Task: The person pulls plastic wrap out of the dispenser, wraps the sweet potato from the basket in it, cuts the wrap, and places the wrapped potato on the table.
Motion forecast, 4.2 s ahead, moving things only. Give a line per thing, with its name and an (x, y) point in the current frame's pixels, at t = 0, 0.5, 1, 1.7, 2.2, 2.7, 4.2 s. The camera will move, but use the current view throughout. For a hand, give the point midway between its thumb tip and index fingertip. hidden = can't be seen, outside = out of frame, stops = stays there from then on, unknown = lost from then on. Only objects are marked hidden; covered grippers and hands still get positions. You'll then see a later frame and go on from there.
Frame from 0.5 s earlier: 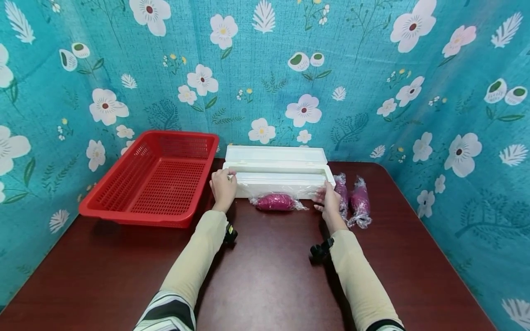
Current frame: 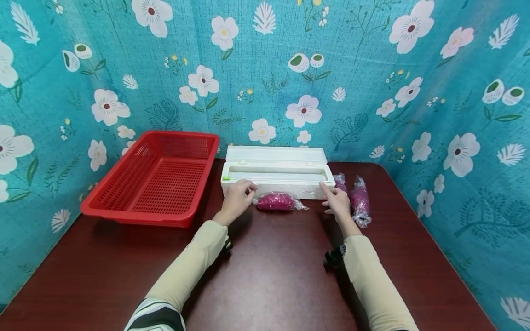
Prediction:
plastic-wrapped purple sweet potato: (277, 202) (278, 202) (278, 204) (279, 208) (280, 211) (282, 216) hidden
left hand: (258, 189) (267, 204) (269, 207) (269, 205) (270, 212) (272, 213) unknown
right hand: (326, 187) (302, 203) (295, 207) (293, 208) (293, 208) (296, 217) unknown

